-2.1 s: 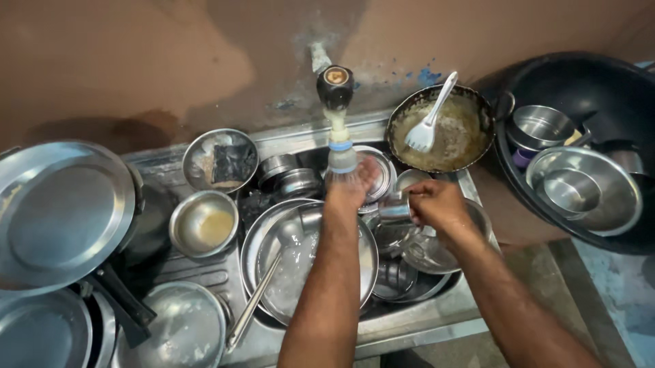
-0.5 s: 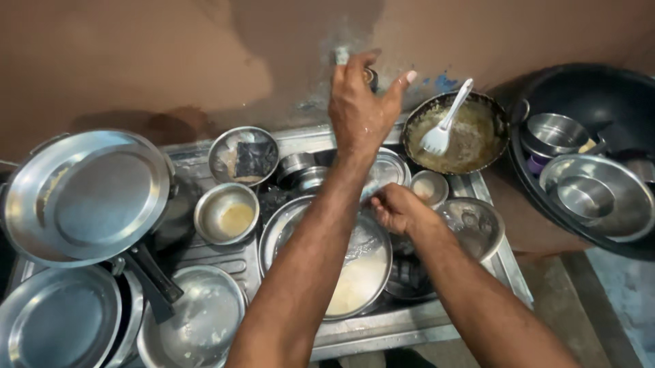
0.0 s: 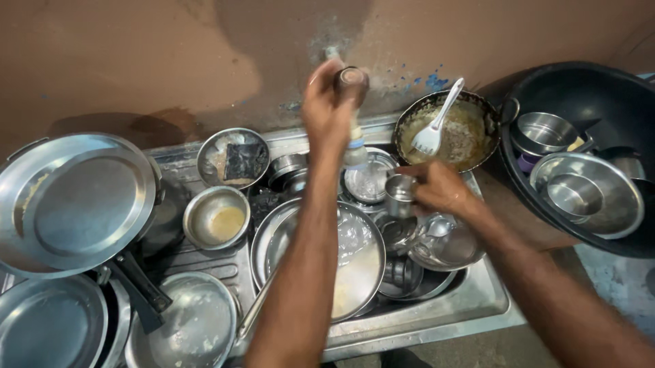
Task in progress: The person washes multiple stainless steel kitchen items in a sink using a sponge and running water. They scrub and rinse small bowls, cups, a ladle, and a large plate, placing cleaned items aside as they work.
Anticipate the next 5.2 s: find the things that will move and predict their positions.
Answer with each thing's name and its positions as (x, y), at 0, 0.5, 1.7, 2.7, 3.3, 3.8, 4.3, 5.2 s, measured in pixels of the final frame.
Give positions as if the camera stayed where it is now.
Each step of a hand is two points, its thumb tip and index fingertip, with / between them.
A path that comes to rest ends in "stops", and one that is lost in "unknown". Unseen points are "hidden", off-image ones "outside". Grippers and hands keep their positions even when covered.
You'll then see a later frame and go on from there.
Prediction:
small steel cup: (400, 194) hidden (408, 227) (586, 176) (578, 191) stops
small steel tumbler: (319, 211) (319, 211) (319, 211) (319, 211) (348, 209) (367, 191) (361, 183) (358, 187)
left hand: (355, 86)/(338, 72) (391, 182)/(393, 176) (425, 216)/(397, 213) (427, 195)/(423, 188) (328, 206)/(327, 213) (367, 108)/(340, 57) (349, 105)/(320, 84) (376, 95)/(335, 73)
right hand: (417, 189)/(395, 171) (379, 194)/(375, 182) (422, 200)/(398, 218) (567, 166)/(579, 158) (358, 222)/(360, 198) (354, 208)/(364, 174) (347, 195)/(371, 163) (348, 201)/(361, 177)

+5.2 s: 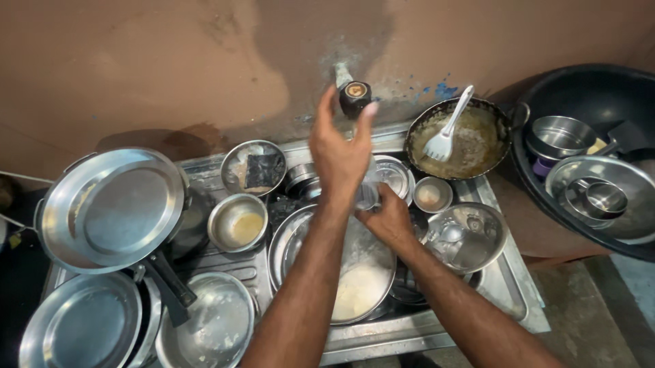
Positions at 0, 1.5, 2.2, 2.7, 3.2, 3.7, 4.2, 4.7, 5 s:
small steel tumbler: (367, 197) (326, 238) (323, 245) (330, 219) (343, 217) (337, 213) (340, 218) (340, 208) (336, 212)
dark scouring pad: (263, 171) (254, 166) (251, 150) (324, 227) (344, 227) (339, 227) (346, 226) stops
left hand: (371, 112)/(333, 94) (325, 232)/(320, 234) (322, 235)/(313, 243) (312, 205)/(326, 208) (329, 200)/(339, 200) (328, 191)/(340, 194) (330, 193)/(339, 196) (336, 180)/(337, 191) (326, 190)/(330, 187)
right hand: (355, 211)/(368, 189) (262, 166)/(265, 146) (263, 149)/(265, 137) (341, 233)/(328, 215) (345, 231)/(344, 226) (342, 235)/(338, 230) (346, 228)/(338, 222) (355, 226)/(347, 217) (345, 221)/(339, 210)

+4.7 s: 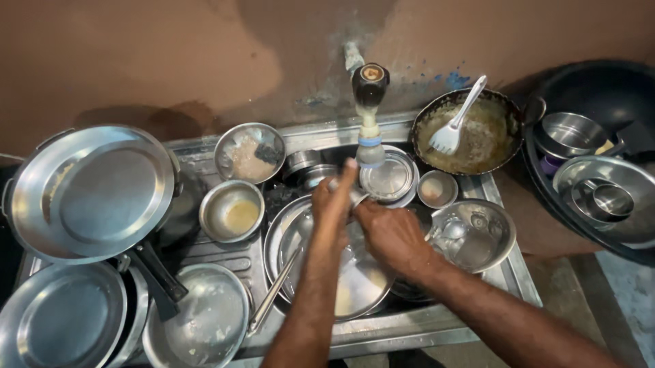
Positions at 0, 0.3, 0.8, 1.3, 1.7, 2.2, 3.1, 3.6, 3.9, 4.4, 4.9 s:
small steel tumbler: (351, 197) (348, 202) (336, 207) (325, 209) (330, 208) (345, 217) (352, 209) (342, 211) (344, 211) (330, 200) (276, 220)
dark scouring pad: (358, 215) (359, 213) (409, 194) (333, 207) (333, 197) (362, 207) (359, 194) (337, 204) (339, 198) (344, 176) (307, 162)
left hand: (349, 167)/(348, 179) (339, 177)/(342, 175) (322, 183)/(329, 184) (287, 178)/(343, 181) (294, 181)/(335, 177) (339, 200)/(337, 176) (354, 224)/(365, 223) (334, 218)/(338, 209) (340, 221)/(342, 209) (323, 216)/(326, 210) (275, 242)/(269, 237)
right hand: (366, 217)/(358, 207) (360, 212)/(354, 200) (423, 210)/(419, 192) (358, 231)/(327, 202) (365, 221)/(349, 191) (362, 219)/(376, 196) (353, 195)/(363, 190) (362, 229)/(339, 206) (346, 212)/(329, 186) (354, 177)/(345, 169) (312, 170)/(320, 155)

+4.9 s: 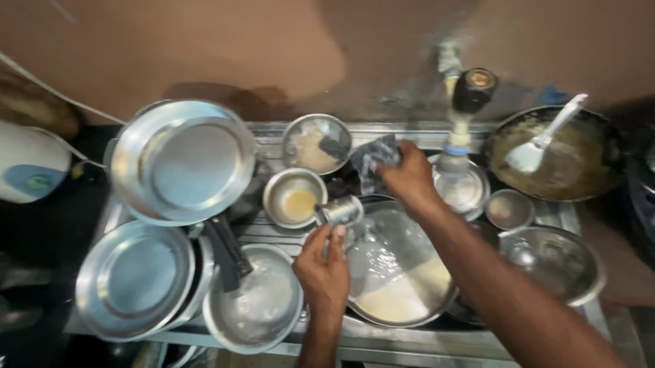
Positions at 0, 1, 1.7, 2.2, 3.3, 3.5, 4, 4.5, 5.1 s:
small steel tumbler: (341, 213) (444, 206) (430, 190) (435, 197) (441, 196) (441, 197) (425, 198) (393, 196) (403, 197)
dark scouring pad: (375, 160) (334, 148) stops
left hand: (338, 234)/(331, 228) (494, 106)/(509, 59) (392, 193)/(389, 180) (451, 216)/(449, 180) (439, 200)/(432, 175) (429, 186)/(431, 174) (429, 202)/(411, 186) (373, 186)/(394, 205) (388, 191)/(408, 211)
right hand: (380, 169)/(389, 155) (429, 220)/(445, 191) (414, 205)/(428, 189) (446, 178)/(430, 200) (460, 181)/(435, 198) (460, 182)/(440, 199) (462, 181)/(434, 187) (415, 182)/(417, 181) (424, 210)/(419, 188)

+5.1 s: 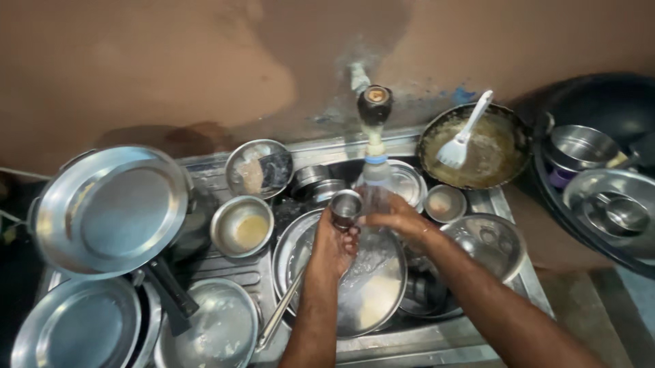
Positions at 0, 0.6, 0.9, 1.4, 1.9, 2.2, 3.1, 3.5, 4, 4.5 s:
small steel tumbler: (346, 208) (443, 209) (426, 222) (377, 207) (379, 195) (374, 206) (374, 205) (376, 195) (374, 202) (386, 205)
left hand: (331, 204)/(353, 220) (376, 172)/(391, 176) (377, 159)/(388, 160) (351, 200)/(348, 183) (359, 215)/(355, 196) (375, 224)/(361, 185) (352, 197)/(366, 209) (337, 201)/(343, 207) (332, 147)/(329, 144) (420, 99)/(385, 85)
right hand: (362, 219)/(357, 197) (422, 221)/(437, 203) (414, 238)/(427, 211) (366, 226)/(378, 199) (370, 211)/(388, 186) (391, 187)/(376, 207) (362, 223)/(373, 192) (359, 214)/(376, 191) (364, 211)/(381, 187) (361, 220)/(376, 188)

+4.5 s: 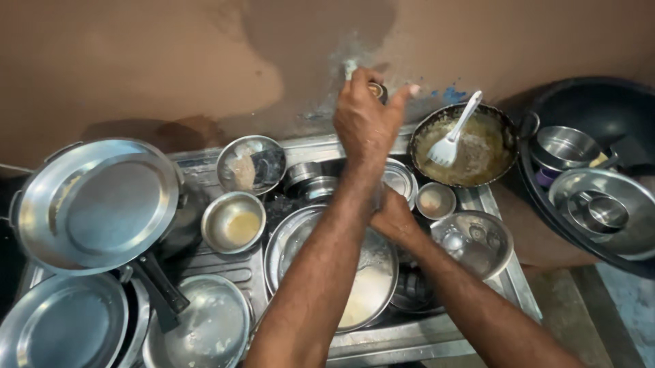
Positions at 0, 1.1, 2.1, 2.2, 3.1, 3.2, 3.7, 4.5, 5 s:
small steel tumbler: (378, 197) (405, 182) (378, 202) (382, 201) (435, 203) (484, 196) (618, 189) (578, 206) (578, 206)
black tap knob with copper cap: (375, 93) (361, 94) stops
left hand: (411, 92)/(377, 78) (403, 220)/(400, 179) (374, 204)/(366, 199) (377, 204)/(365, 194) (448, 218)/(426, 178) (475, 205)/(458, 174) (547, 186)/(549, 177) (422, 193)/(416, 188) (297, 258)/(284, 253)
right hand: (353, 211)/(368, 181) (392, 201)/(395, 170) (425, 192)/(394, 180) (429, 190)/(388, 179) (435, 222)/(439, 187) (467, 208)/(486, 180) (608, 199)/(639, 185) (498, 163)/(497, 162) (356, 239)/(356, 241)

